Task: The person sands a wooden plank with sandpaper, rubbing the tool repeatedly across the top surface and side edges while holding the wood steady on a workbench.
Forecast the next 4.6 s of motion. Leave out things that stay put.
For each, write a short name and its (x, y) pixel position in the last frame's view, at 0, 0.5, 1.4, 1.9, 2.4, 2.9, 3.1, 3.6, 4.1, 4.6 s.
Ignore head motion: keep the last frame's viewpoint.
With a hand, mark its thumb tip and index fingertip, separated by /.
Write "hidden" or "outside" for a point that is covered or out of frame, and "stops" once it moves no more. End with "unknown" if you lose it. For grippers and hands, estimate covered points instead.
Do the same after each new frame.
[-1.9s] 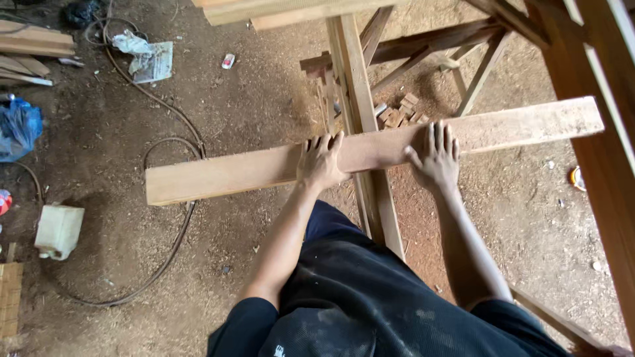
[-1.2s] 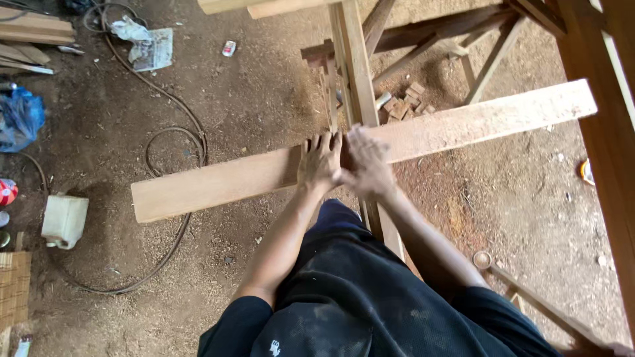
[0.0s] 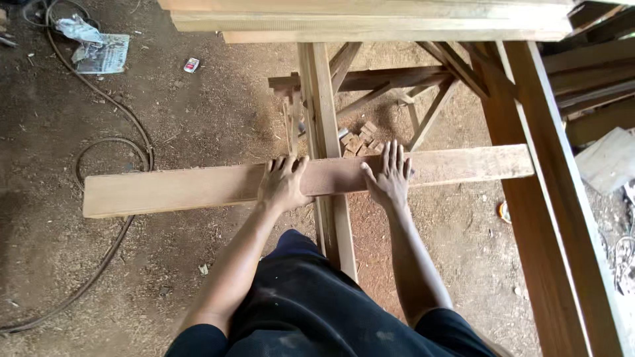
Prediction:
long wooden plank: (325, 177) (326, 171) (346, 165) (322, 167) (332, 164) (368, 162) (340, 164) (329, 165) stops
small piece of sandpaper: (397, 163) (424, 171) (403, 164) (391, 160) (370, 165) (351, 167) (435, 158) (429, 154) (401, 157) (402, 156)
left hand: (310, 201)/(305, 156) (318, 198)/(309, 150) (313, 195)/(305, 144) (311, 194)/(307, 144) (314, 190)/(309, 142) (316, 192)/(312, 149) (316, 194)/(315, 145) (313, 193)/(312, 145) stops
right hand: (355, 167)/(384, 143) (375, 166)/(402, 142) (386, 166)/(422, 139) (359, 164)/(384, 141) (339, 182)/(360, 149) (329, 181)/(343, 151) (393, 149)/(417, 131) (387, 153)/(411, 134) (351, 166)/(379, 135) (359, 164)/(388, 138)

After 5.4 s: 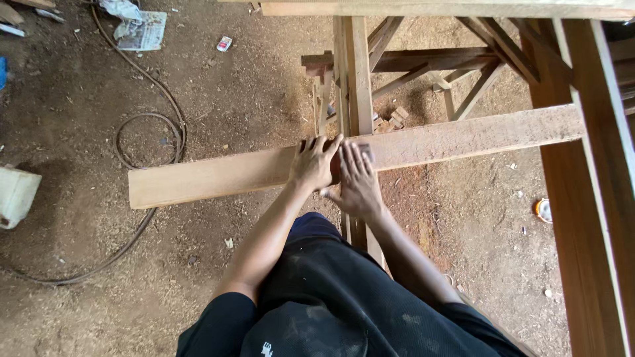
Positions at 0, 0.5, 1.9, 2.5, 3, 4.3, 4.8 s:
long wooden plank: (379, 152) (383, 151) (366, 155) (380, 151) (376, 151) (365, 149) (374, 153)
small piece of sandpaper: (361, 154) (367, 148) (438, 147) (361, 150) (357, 146) (423, 142) (458, 147)
left hand: (333, 175)/(340, 133) (341, 184)/(337, 132) (335, 182)/(333, 134) (326, 159)/(336, 130) (337, 176)/(337, 131) stops
right hand: (335, 179)/(360, 140) (336, 171)/(358, 138) (382, 159)/(406, 133) (340, 185)/(358, 140) (333, 177)/(354, 138) (372, 159)/(410, 128) (398, 166)/(441, 147)

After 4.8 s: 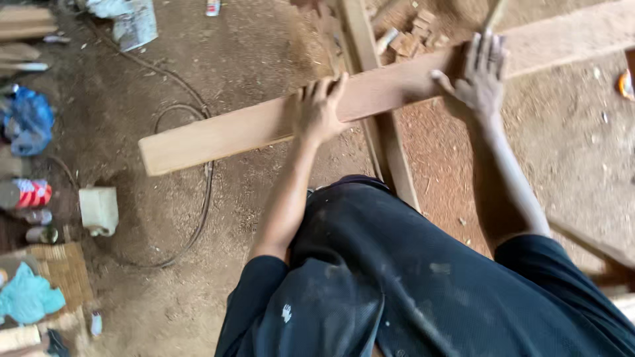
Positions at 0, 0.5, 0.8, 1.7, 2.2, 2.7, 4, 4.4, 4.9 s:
long wooden plank: (387, 87) (400, 97) (366, 110) (415, 145) (399, 172) (401, 183) (418, 203) (413, 200) (416, 164)
small piece of sandpaper: (488, 48) (498, 75) (400, 93) (378, 129) (448, 196) (429, 200) (405, 181) (438, 250) (446, 241)
left hand: (353, 130)/(345, 77) (349, 137)/(344, 81) (350, 135)/(342, 79) (339, 140)/(354, 97) (351, 153)/(382, 124) (353, 147)/(403, 126) (368, 156)/(419, 135) (365, 162)/(419, 143) (397, 57)/(411, 23)
right hand: (417, 95)/(467, 54) (428, 93)/(483, 60) (376, 125)/(403, 82) (334, 158)/(376, 121) (385, 175)/(435, 183) (414, 204)/(438, 208) (383, 169)/(392, 180) (417, 215)/(442, 243) (433, 209)/(456, 227)

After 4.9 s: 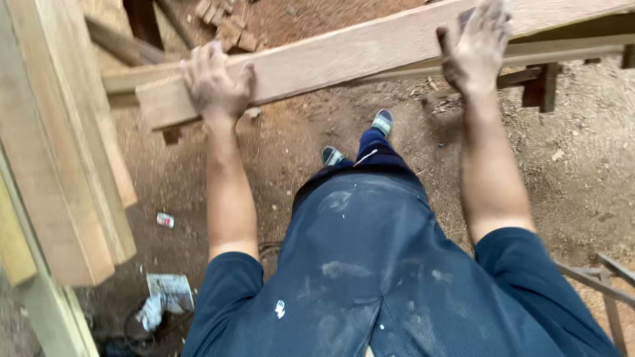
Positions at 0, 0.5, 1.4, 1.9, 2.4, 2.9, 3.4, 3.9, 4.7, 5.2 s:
long wooden plank: (367, 50) (355, 54) (367, 48) (404, 38) (375, 46) (333, 58) (389, 53) (401, 53) (404, 47) (397, 52)
small piece of sandpaper: (476, 18) (401, 42) (409, 37) hidden hidden hidden (356, 29) (473, 36) (529, 24) (468, 28)
left hand: (250, 60)/(222, 42) (260, 60)/(236, 46) (298, 50)/(273, 26) (304, 49)/(295, 37) (290, 50)/(280, 56) (281, 51)/(268, 54) (279, 52)/(265, 63) (355, 90)/(329, 46) (377, 49)/(359, 17) (365, 46)/(356, 25)
right hand: (427, 33)/(460, 2) (368, 71)/(397, 28) (362, 75)/(386, 25) outside/(484, 3) (428, 8)/outside (340, 61)/(369, 15) (314, 89)/(329, 31) (406, 88)/(440, 29) (432, 79)/(482, 13) (419, 74)/(454, 15)

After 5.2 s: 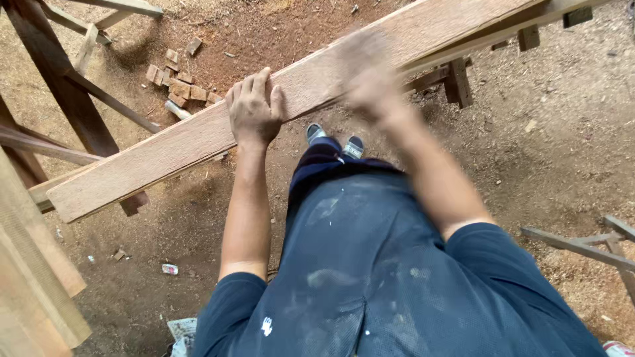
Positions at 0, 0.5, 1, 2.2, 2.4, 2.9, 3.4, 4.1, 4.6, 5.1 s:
long wooden plank: (308, 84) (337, 67) (327, 77) (285, 92) (295, 87) (303, 85) (301, 87) (356, 74) (337, 87) (322, 86)
small piece of sandpaper: (361, 50) (319, 79) (302, 81) (339, 66) (354, 55) (199, 127) (194, 132) hidden hidden (224, 129)
left hand: (275, 87)/(264, 69) (277, 87)/(264, 72) (269, 86)/(263, 74) (345, 94)/(337, 65) (350, 85)/(357, 62) (241, 120)/(239, 104) (220, 141)/(214, 129) (308, 109)/(305, 98) unknown
right hand: (333, 98)/(346, 42) (302, 123)/(313, 61) (289, 140)/(289, 77) (368, 33)/(382, 8) (384, 31)/(390, 6) (407, 28)/(415, 16) (419, 28)/(425, 20) (406, 50)/(415, 31) (421, 21)/(434, 29) (417, 29)/(432, 30)

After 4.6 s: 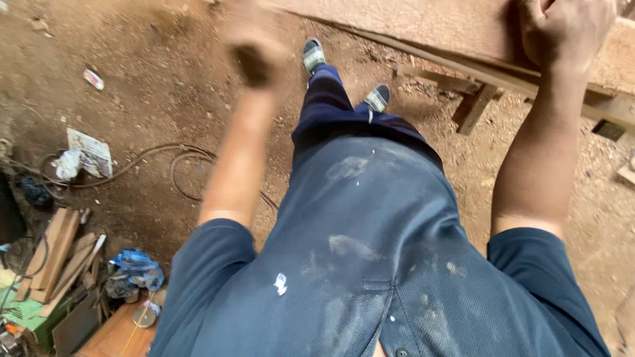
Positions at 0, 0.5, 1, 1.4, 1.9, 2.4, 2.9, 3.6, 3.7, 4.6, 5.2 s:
long wooden plank: (397, 16) (382, 3) outside (382, 5) outside outside outside outside outside outside outside
small piece of sandpaper: hidden outside outside (349, 12) outside (391, 0) outside outside outside outside hidden
right hand: outside/(550, 12) outside/(546, 12) (533, 0)/(541, 8) (537, 3)/(543, 9) outside/(540, 5) outside/(545, 1) outside/(545, 1) outside outside outside outside/(556, 0)

